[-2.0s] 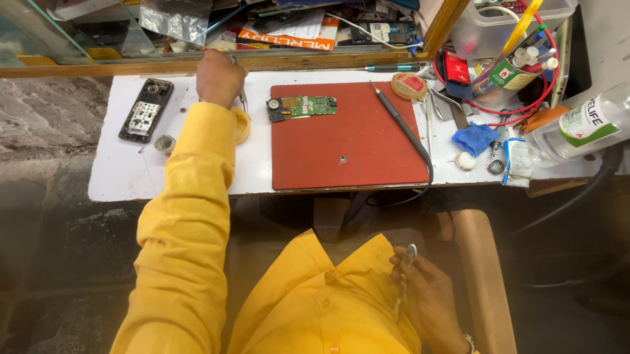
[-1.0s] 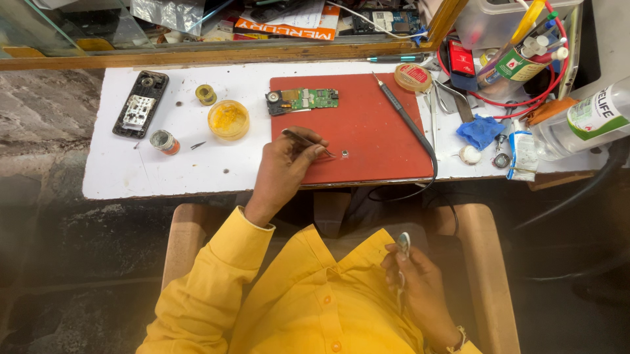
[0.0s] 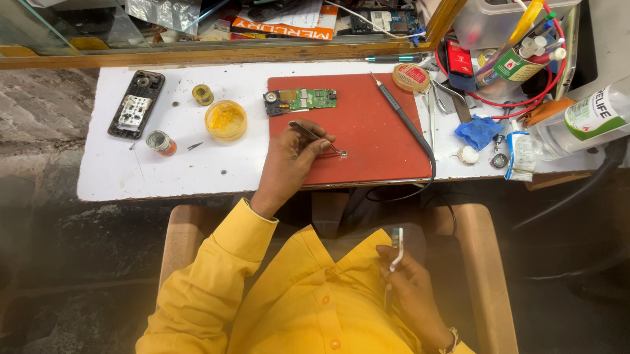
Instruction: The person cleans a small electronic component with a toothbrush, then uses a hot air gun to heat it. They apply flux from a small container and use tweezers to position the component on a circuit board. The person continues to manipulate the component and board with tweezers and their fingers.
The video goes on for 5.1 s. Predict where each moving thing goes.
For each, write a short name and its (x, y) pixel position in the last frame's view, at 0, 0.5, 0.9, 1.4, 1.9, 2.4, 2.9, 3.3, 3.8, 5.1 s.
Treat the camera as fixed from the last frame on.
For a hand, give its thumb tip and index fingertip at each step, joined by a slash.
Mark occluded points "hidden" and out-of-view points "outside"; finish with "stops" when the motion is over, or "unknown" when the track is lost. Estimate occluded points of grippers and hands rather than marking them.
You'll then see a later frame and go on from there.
metal tweezers: (315, 137) (314, 138) (311, 139) (306, 140) (302, 140) (301, 141) (301, 144) (303, 145) (309, 145) (309, 146)
white and purple toothbrush: (393, 267) (391, 263) (395, 251) (380, 192) (357, 181) (366, 193) (372, 190) (379, 193) (379, 195) (361, 189)
left hand: (323, 142)/(323, 135) (326, 144)/(326, 140) (328, 144)/(326, 141) (328, 145)/(326, 141) (326, 142)/(325, 141) (326, 144)/(326, 140) (328, 145)/(327, 141) (330, 148)/(328, 146) stops
right hand: (384, 271)/(379, 252) (387, 265)/(375, 260) (394, 256)/(388, 245) (381, 221)/(386, 188) (363, 207)/(356, 181) (370, 214)/(366, 189) (377, 211)/(371, 185) (384, 215)/(380, 189) (382, 219)/(380, 193) (365, 213)/(361, 186)

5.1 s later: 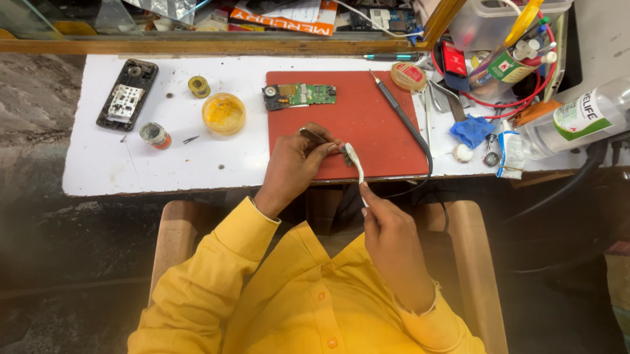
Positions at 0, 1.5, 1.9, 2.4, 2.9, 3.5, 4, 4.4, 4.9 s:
metal tweezers: (321, 140) (306, 113) (278, 98) (263, 122) stops
white and purple toothbrush: (361, 185) (400, 178) (395, 180) (387, 186) (383, 190) (359, 186) (361, 196) (361, 195) (359, 200)
left hand: (331, 143)/(331, 144) (283, 131)/(285, 126) (269, 116)/(259, 117) (297, 147)/(284, 146) (340, 153)/(330, 159) stops
right hand: (365, 209)/(362, 182) (400, 203)/(405, 173) (397, 204)/(397, 180) (392, 208)/(389, 186) (389, 215)/(390, 192) (361, 211)/(360, 188) (361, 223)/(360, 198) (361, 224)/(361, 197) (361, 230)/(360, 202)

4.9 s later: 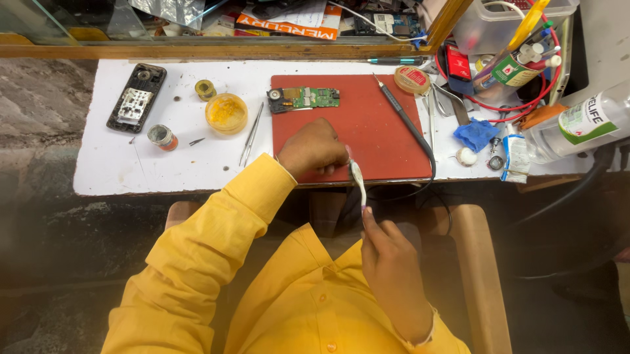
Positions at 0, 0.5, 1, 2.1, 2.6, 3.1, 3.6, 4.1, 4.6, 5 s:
white and purple toothbrush: (363, 204) (402, 184) (397, 211) (383, 198) (401, 174) (388, 185) (380, 197) (371, 188) (369, 194) (375, 197)
left hand: (346, 156)/(334, 162) (344, 155)/(333, 161) (353, 160)/(346, 148) stops
right hand: (365, 233)/(364, 205) (399, 210)/(404, 184) (399, 237)/(401, 212) (399, 228)/(387, 202) (429, 187)/(407, 170) (402, 204)/(393, 185) (392, 221)/(382, 200) (384, 212)/(372, 191) (379, 219)/(369, 195) (387, 220)/(376, 199)

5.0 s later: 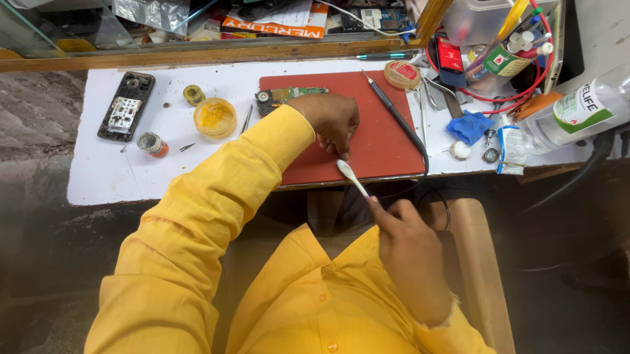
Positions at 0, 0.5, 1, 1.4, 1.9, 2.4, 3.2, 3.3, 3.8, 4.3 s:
white and purple toothbrush: (367, 197) (401, 194) (365, 187) (340, 194) (364, 200) (396, 165) (386, 186) (384, 185) (372, 185) (479, 113)
left hand: (341, 158)/(335, 146) (343, 160)/(338, 146) (341, 158)/(337, 146) (341, 156)/(336, 147) (325, 160)/(331, 154) (342, 193)/(339, 163) (342, 193)/(339, 164) (341, 194)/(339, 166) (330, 194)/(339, 164) (329, 194)/(341, 163)
right hand: (381, 220)/(368, 198) (411, 217)/(407, 194) (365, 198)/(359, 186) (348, 197)/(344, 186) (368, 207)/(363, 199) (397, 180)/(396, 167) (395, 197)/(388, 178) (391, 195)/(387, 176) (381, 200)/(375, 181) (475, 127)/(485, 114)

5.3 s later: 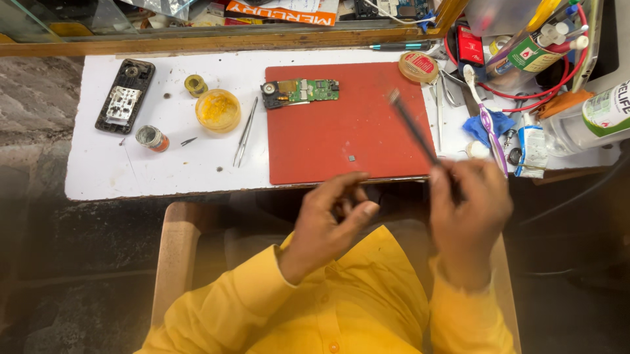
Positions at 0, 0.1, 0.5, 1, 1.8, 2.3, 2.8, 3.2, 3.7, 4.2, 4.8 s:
black soldering iron: (418, 137) (394, 160) (439, 171) (441, 190) (416, 170) (415, 171) (416, 171) (415, 172) (411, 185) (409, 190) (408, 190)
left hand: (370, 208)/(365, 181) (385, 208)/(382, 185) (456, 203)/(464, 218) (399, 213)/(392, 210) (347, 184)/(345, 164) stops
right hand: (437, 172)/(445, 171) (423, 194)/(432, 187) (394, 230)/(403, 213) (489, 210)/(440, 187) (396, 165)/(400, 161) (392, 165)/(396, 161) (393, 164)/(397, 160) (392, 167)/(395, 161) (391, 179)/(392, 171) (386, 180)/(386, 172) (385, 181)/(384, 171)

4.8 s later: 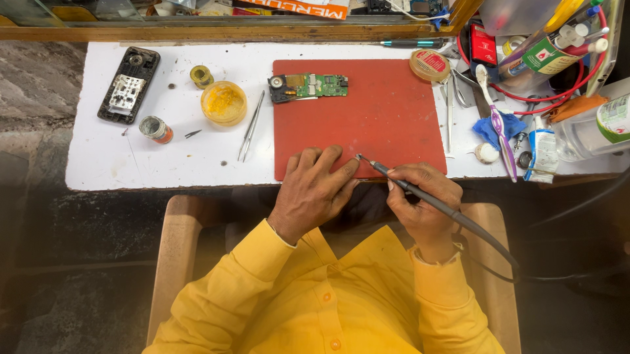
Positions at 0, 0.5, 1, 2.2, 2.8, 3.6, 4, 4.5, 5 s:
black soldering iron: (418, 192) (424, 179) (428, 167) (422, 171) (422, 173) (423, 174) (422, 177) stops
right hand: (394, 181)/(394, 171) (402, 172)/(406, 165) (405, 159)/(408, 157) (400, 164)/(404, 160) (399, 166)/(403, 161) stops

